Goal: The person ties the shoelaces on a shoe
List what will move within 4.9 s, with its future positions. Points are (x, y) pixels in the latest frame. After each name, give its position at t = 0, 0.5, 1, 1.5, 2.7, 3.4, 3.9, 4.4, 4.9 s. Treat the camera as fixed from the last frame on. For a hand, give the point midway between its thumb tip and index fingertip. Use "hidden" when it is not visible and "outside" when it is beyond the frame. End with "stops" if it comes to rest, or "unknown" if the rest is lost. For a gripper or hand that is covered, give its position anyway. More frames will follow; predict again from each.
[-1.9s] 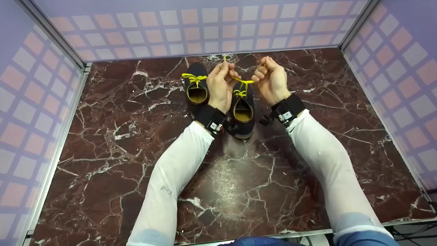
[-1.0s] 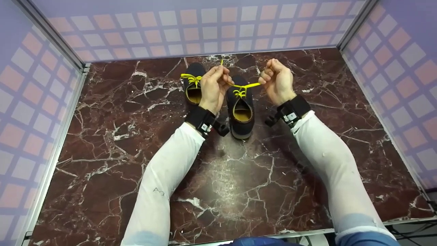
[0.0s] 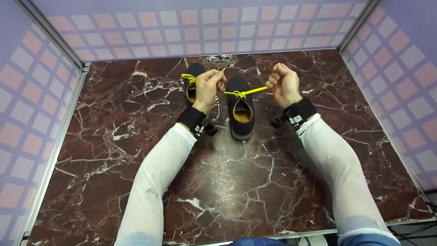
left hand: (221, 74) (222, 80) (218, 87) (224, 73) (231, 101) (237, 96) (241, 90) stops
right hand: (275, 64) (278, 68) (277, 75) (268, 73) (249, 97) (247, 98) (247, 98) (247, 99) (252, 97)

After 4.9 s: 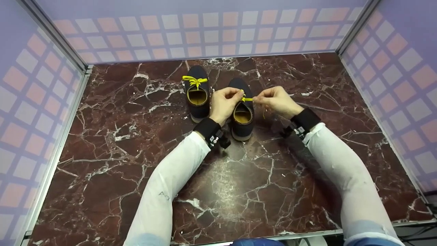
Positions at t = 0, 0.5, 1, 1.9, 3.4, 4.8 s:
left hand: (240, 90) (240, 90) (239, 91) (240, 92) (234, 89) (231, 92)
right hand: (252, 99) (259, 89) (253, 75) (220, 82) (239, 90) (238, 91)

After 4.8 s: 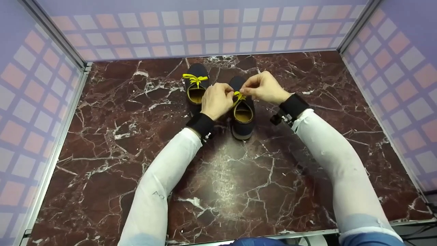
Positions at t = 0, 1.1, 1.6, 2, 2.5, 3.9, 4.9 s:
yellow shoelace: (240, 96) (245, 101) (249, 101) (251, 104) (246, 101) (242, 95) (243, 94)
left hand: (231, 90) (241, 93) (244, 96) (246, 98) (238, 92) stops

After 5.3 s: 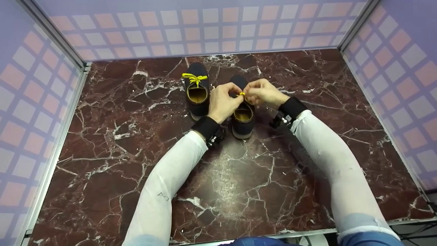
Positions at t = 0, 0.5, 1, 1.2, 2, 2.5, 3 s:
left hand: (239, 92) (239, 93) (237, 91) (235, 89) (226, 95) (225, 96) (229, 95)

